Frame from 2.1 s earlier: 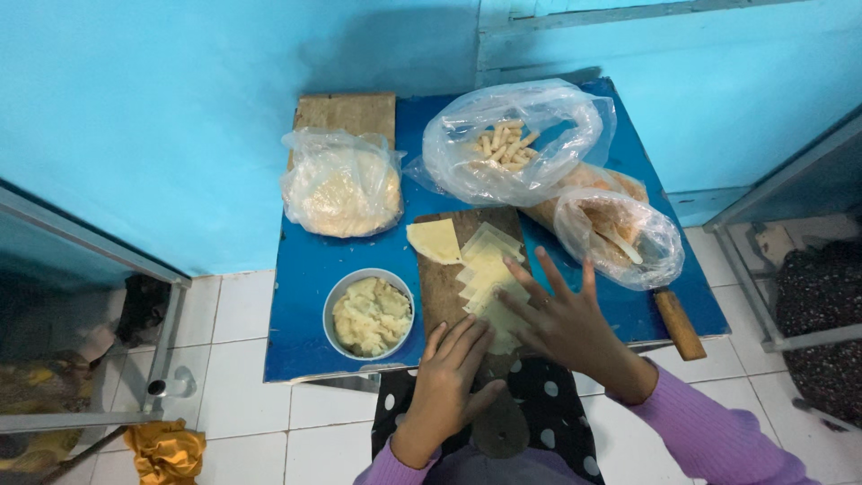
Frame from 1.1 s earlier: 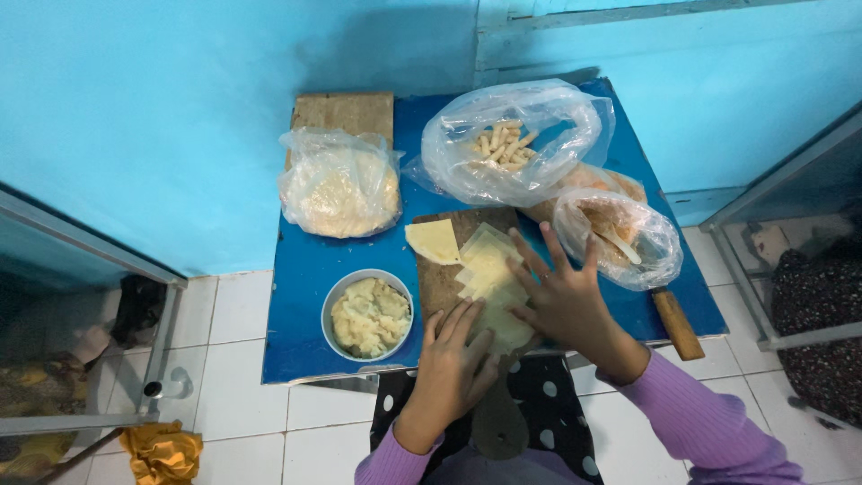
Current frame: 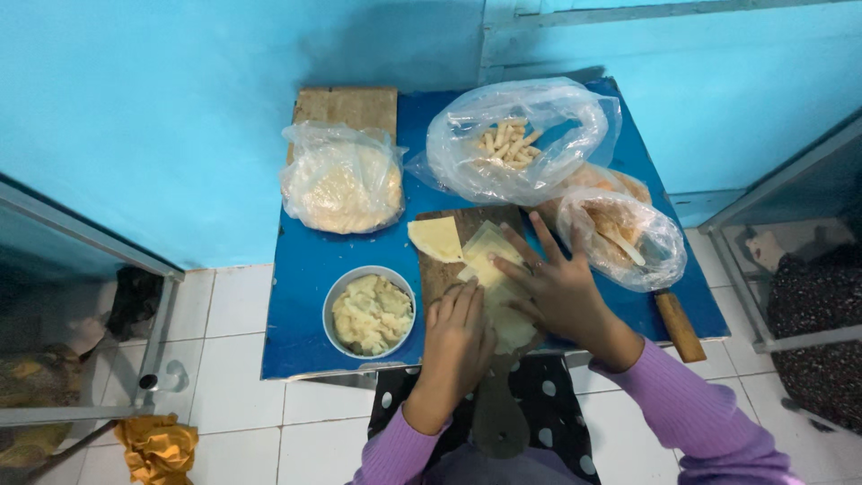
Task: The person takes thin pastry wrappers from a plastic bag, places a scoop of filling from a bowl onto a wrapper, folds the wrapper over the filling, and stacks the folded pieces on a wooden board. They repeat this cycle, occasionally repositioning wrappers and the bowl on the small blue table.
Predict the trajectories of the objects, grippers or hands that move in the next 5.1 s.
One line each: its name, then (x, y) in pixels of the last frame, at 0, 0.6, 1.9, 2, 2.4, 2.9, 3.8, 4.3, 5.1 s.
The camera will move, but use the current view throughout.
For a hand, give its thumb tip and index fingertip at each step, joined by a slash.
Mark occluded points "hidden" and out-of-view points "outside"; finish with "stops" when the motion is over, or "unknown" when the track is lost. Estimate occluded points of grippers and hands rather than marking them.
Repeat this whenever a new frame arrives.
left hand: (487, 328)/(478, 285) (484, 326)/(478, 286) (489, 310)/(480, 270) (488, 309)/(480, 271) (487, 312)/(478, 270) (489, 312)/(479, 269) (473, 287)/(466, 274) (490, 312)/(480, 268) (489, 312)/(477, 268)
right hand: (508, 306)/(498, 262) (509, 304)/(500, 260) (500, 284)/(499, 249) (498, 280)/(501, 242) (501, 286)/(499, 249) (496, 272)/(500, 229) (416, 334)/(412, 325) (506, 248)/(489, 222) (514, 242)/(497, 220)

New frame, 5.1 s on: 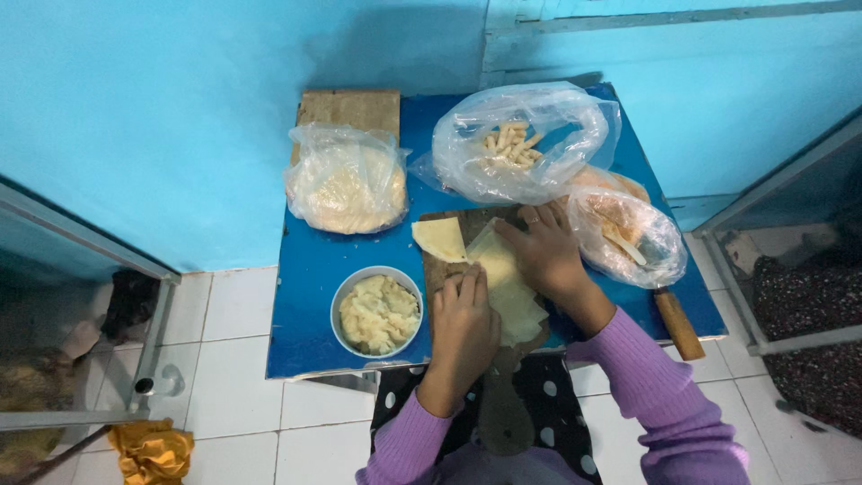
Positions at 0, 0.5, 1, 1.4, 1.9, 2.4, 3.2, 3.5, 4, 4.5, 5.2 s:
white plastic spoon: (622, 242) (622, 242) (622, 245) (622, 248) (632, 247) (644, 247) (664, 261) (583, 302) (509, 326) (507, 327) (516, 323)
left hand: (491, 312)/(479, 269) (489, 314)/(480, 270) (481, 311)/(477, 269) (490, 340)/(475, 318) (485, 328)/(481, 308) (482, 339)/(480, 313) (479, 338)/(481, 312) (482, 344)/(482, 314) (478, 334)/(470, 305) (482, 335)/(473, 305) (478, 342)/(474, 309)
right hand: (515, 244)/(498, 222) (521, 253)/(505, 234) (592, 257)/(589, 240) (613, 249)/(645, 223) (636, 229)/(644, 216) (671, 247)/(685, 237) (688, 260)/(702, 261) (615, 307)/(628, 295) (550, 336)/(567, 327) stops

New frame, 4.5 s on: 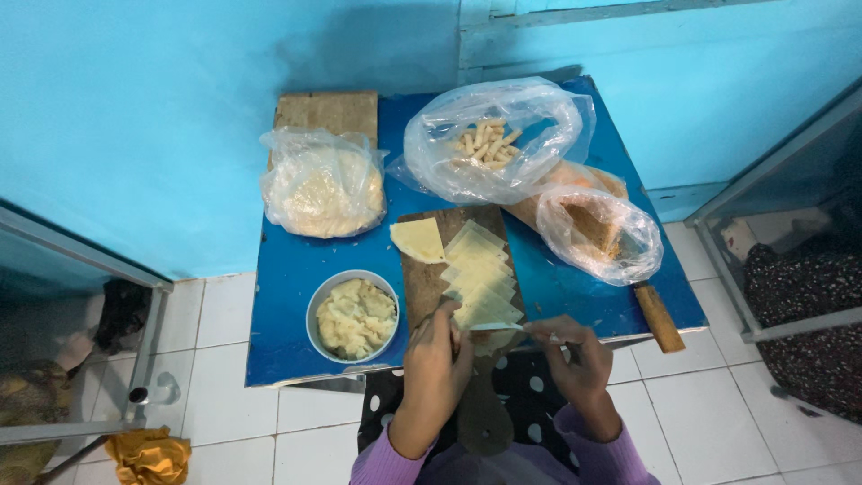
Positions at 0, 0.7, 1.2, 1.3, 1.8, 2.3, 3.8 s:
white plastic spoon: (493, 326) (502, 321) (585, 280) (622, 265) (614, 247) stops
left hand: (467, 335)/(457, 305) (463, 342)/(457, 309) (468, 343)/(465, 314) (468, 341)/(468, 316) (474, 346)/(475, 332) (480, 354)/(487, 335) (474, 341)/(474, 333)
right hand: (540, 331)/(555, 332) (537, 330)/(552, 328) (612, 294)/(647, 281) (642, 278)/(682, 267) (512, 342)/(550, 295) (510, 342)/(540, 303) (497, 341)/(495, 312)

